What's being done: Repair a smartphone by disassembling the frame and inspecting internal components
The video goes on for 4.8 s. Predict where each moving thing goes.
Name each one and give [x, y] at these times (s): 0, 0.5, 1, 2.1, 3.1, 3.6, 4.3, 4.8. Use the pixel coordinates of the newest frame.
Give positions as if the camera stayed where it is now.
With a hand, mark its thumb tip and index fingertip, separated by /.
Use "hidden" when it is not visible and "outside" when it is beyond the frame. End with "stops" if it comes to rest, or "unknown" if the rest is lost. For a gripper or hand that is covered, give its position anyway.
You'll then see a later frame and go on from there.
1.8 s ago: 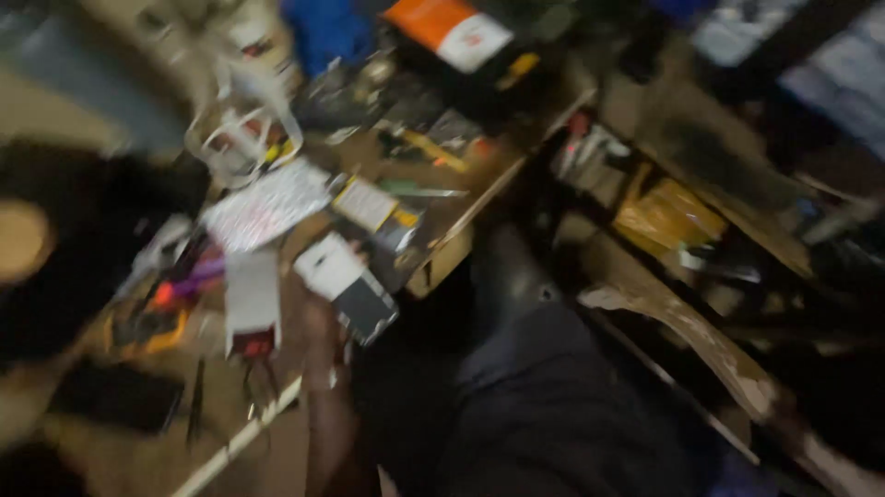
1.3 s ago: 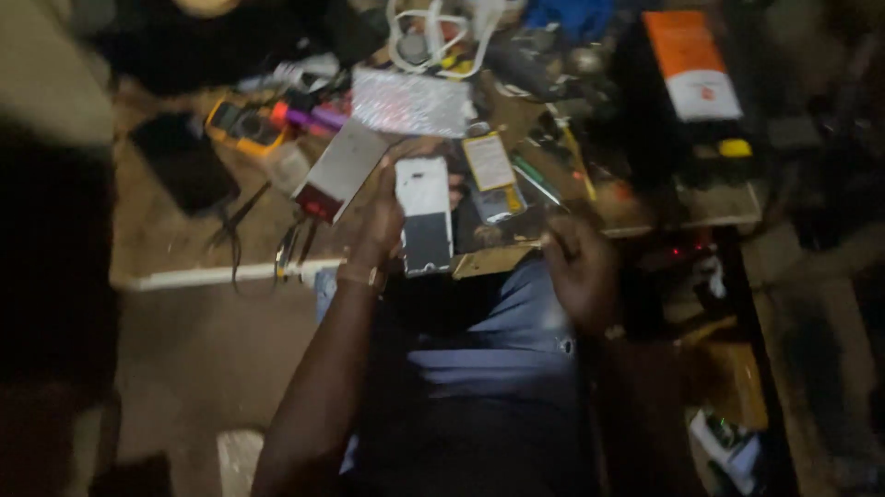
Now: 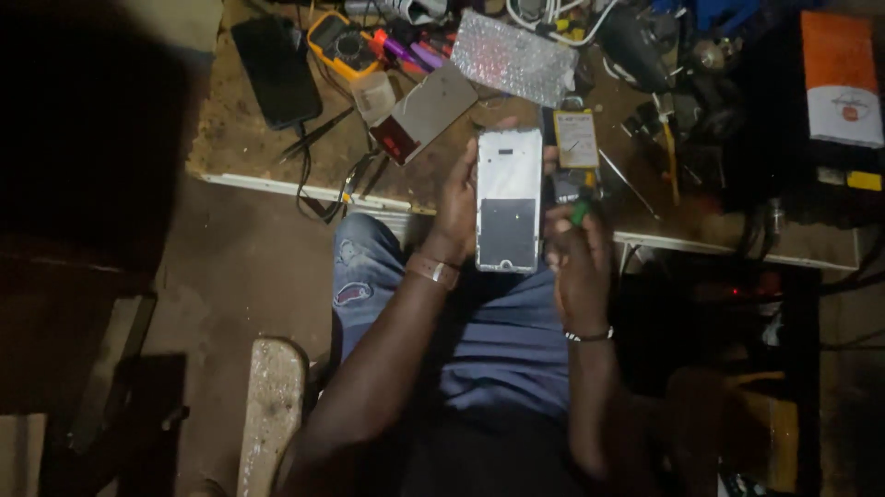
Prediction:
white and black smartphone frame: [509, 200] [516, 208] [501, 227] [509, 231] [515, 246] [517, 253] [528, 268] [535, 267]
green-handled screwdriver: [577, 218] [571, 242] [539, 259] [549, 275] [557, 295] [550, 315] [577, 345] [582, 335]
left hand: [473, 131]/[518, 118] [499, 211]/[484, 206] [472, 215]/[469, 231] [485, 225]/[484, 230] [486, 215]/[496, 195] [479, 218]/[488, 220] [490, 228]/[499, 238] [495, 244]/[506, 232]
right hand: [556, 221]/[554, 210] [535, 237]/[541, 231] [517, 253]/[520, 260] [531, 265]/[531, 268] [527, 288]/[529, 287] [526, 297]/[536, 296] [543, 313]/[554, 320] [550, 310]/[559, 316]

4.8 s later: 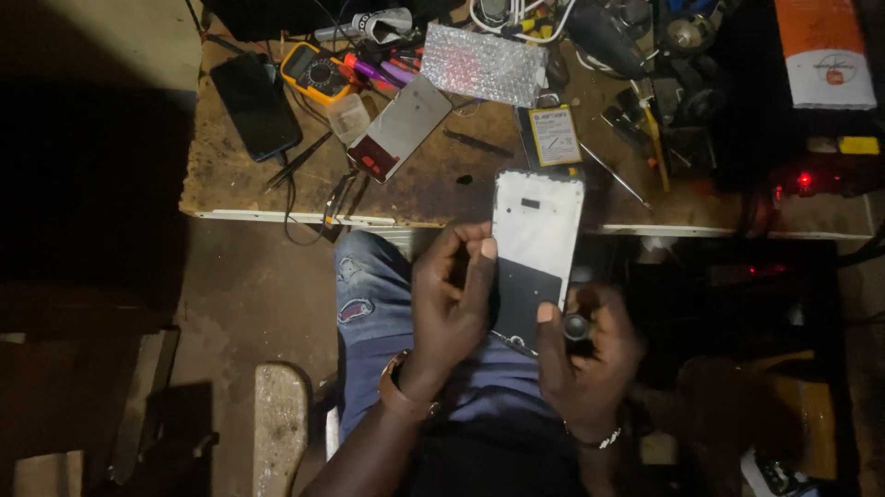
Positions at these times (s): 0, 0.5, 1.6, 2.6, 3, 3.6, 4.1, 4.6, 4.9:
white and black smartphone frame: [532, 262] [494, 283] [518, 290] [510, 305] [510, 306] [496, 314] [507, 308] [516, 315] [506, 326]
green-handled screwdriver: [577, 327] [525, 357] [543, 332] [546, 350] [545, 354] [535, 360] [553, 347] [557, 367] [536, 385]
left hand: [487, 242]/[500, 230] [454, 226]/[446, 279] [473, 242]/[465, 288] [465, 240]/[479, 198] [468, 241]/[482, 205] [429, 227]/[471, 228] [460, 250]/[474, 204] [477, 257]/[482, 210] [463, 250]/[480, 226]
right hand: [551, 305]/[562, 311] [507, 336]/[522, 325] [526, 316]/[532, 314] [522, 330]/[518, 312] [519, 331]/[524, 329] [510, 337]/[509, 339] [518, 331]/[533, 343] [524, 339]/[521, 335] [514, 355]/[528, 361]

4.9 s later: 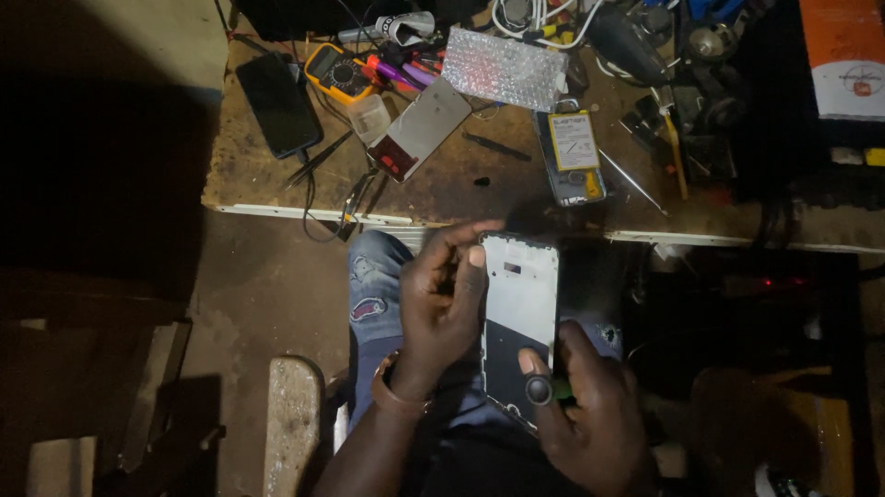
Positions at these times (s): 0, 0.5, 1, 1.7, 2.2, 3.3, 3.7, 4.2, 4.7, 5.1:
white and black smartphone frame: [520, 329] [520, 332] [532, 341] [530, 345] [526, 347] [521, 346] [526, 341] [524, 344] [526, 342] [525, 333]
green-handled screwdriver: [549, 389] [556, 394] [575, 415] [565, 430] [566, 428] [556, 417] [571, 403] [566, 413] [564, 409] [557, 391]
left hand: [479, 252]/[496, 228] [459, 238]/[501, 236] [485, 259]/[505, 229] [479, 260]/[498, 244] [471, 255]/[498, 246] [466, 257]/[490, 254] [456, 245]/[498, 239] [475, 250]/[496, 245] [484, 264]/[494, 236] [484, 241]/[485, 239]
right hand: [527, 358]/[540, 365] [528, 359]/[539, 369] [542, 367]/[543, 372] [539, 374]/[543, 369] [537, 376]/[536, 379] [530, 376]/[538, 380] [538, 365]/[541, 368] [536, 369]/[541, 377] [539, 366]/[547, 376] [539, 362]/[534, 350]

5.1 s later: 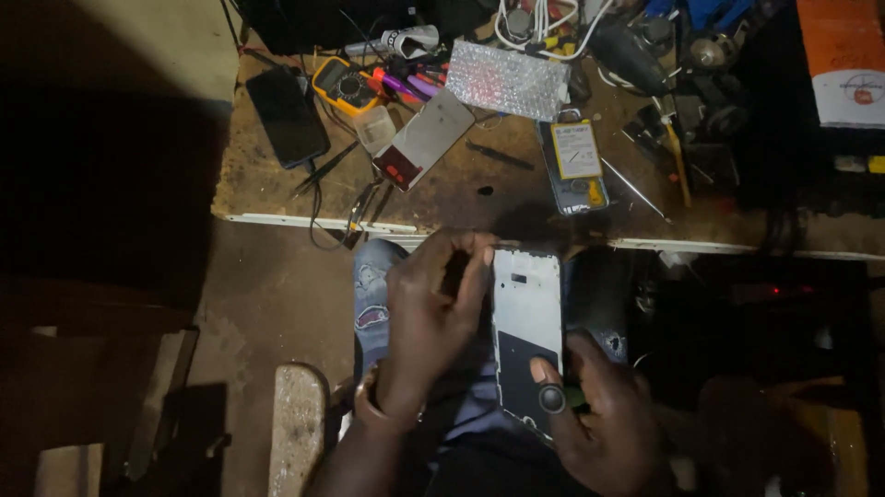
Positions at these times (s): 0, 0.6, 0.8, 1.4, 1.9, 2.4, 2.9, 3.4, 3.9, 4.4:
green-handled screwdriver: [559, 398] [555, 389] [558, 392] [564, 398] [566, 400] [560, 403] [566, 397] [567, 396] [564, 373] [590, 349]
left hand: [485, 248]/[487, 247] [483, 246]/[483, 246] [482, 251]/[485, 249] [468, 249]/[479, 246] [459, 248]/[473, 255] [464, 248]/[472, 247] [439, 218]/[455, 220] [482, 259]/[473, 250] [491, 256]/[475, 264] [482, 251]/[478, 257]
right hand: [541, 369]/[536, 357] [534, 361]/[544, 359] [534, 362]/[541, 361] [537, 365]/[548, 383] [535, 368]/[546, 383] [536, 369]/[542, 371] [534, 366]/[543, 375] [537, 364]/[538, 368] [539, 361]/[538, 352] [552, 347]/[549, 363]

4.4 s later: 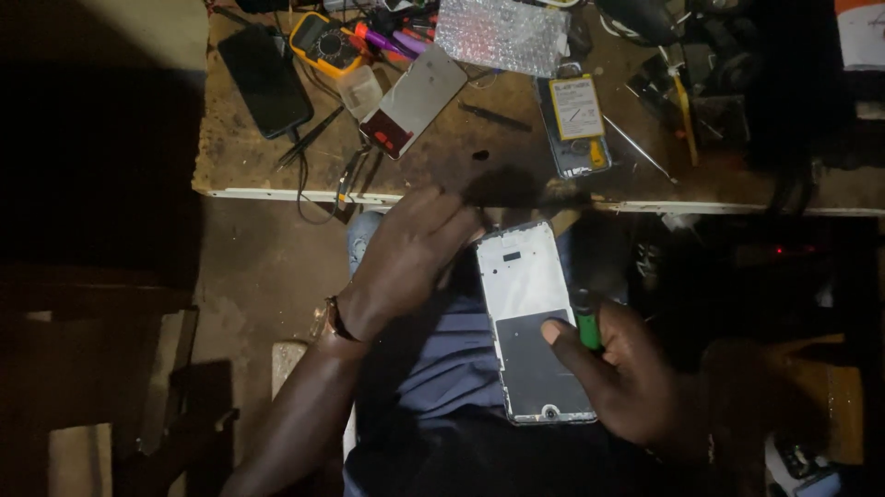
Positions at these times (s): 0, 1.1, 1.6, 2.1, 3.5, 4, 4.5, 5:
white and black smartphone frame: [532, 322] [531, 328] [541, 326] [493, 312] [511, 346] [525, 366] [528, 368] [533, 384]
green-handled screwdriver: [588, 324] [589, 325] [596, 322] [541, 305] hidden [607, 312] [611, 318] hidden
left hand: [474, 226]/[470, 232] [466, 213]/[465, 225] [474, 266]/[487, 233] [436, 269]/[482, 259] [499, 365]/[498, 365] [517, 382]/[522, 384] [520, 386]/[521, 385] [528, 399]/[527, 389]
right hand: [549, 324]/[546, 339] [553, 330]/[591, 359] [559, 327]/[584, 355] [506, 313]/[503, 321] [547, 284]/[542, 270] [538, 302]/[583, 311] [557, 303]/[571, 305] [546, 324]/[547, 317]

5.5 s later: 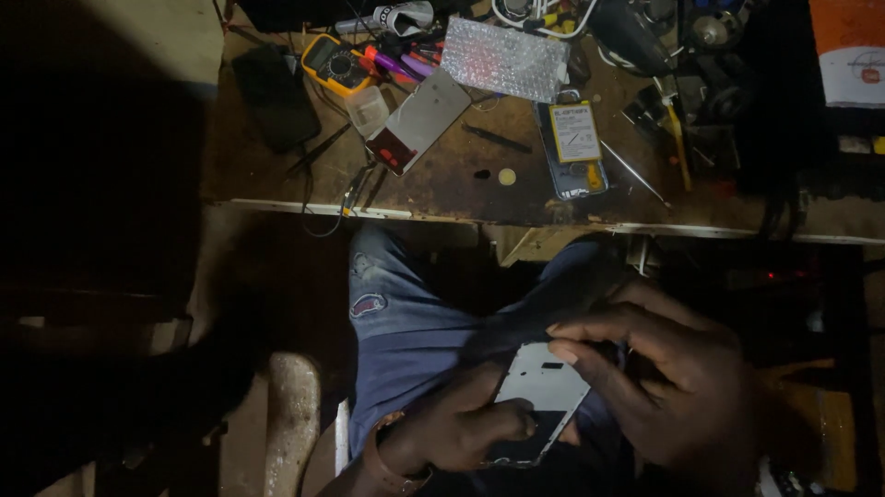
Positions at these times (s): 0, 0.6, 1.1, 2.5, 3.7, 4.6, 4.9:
white and black smartphone frame: [536, 403] [532, 401] [519, 398] [526, 411] [523, 424] [541, 418] [540, 418]
left hand: [533, 421]/[552, 421] [533, 433]/[538, 399] [529, 410]/[554, 423] [497, 430]/[503, 406] [519, 423]/[552, 454] [540, 437]/[565, 455] [545, 451]/[566, 449]
right hand: [560, 344]/[551, 335] [544, 349]/[557, 338] [549, 327]/[547, 315] [617, 347]/[597, 331] [594, 338]/[585, 325] [579, 332]/[574, 326] [577, 328]/[574, 331]

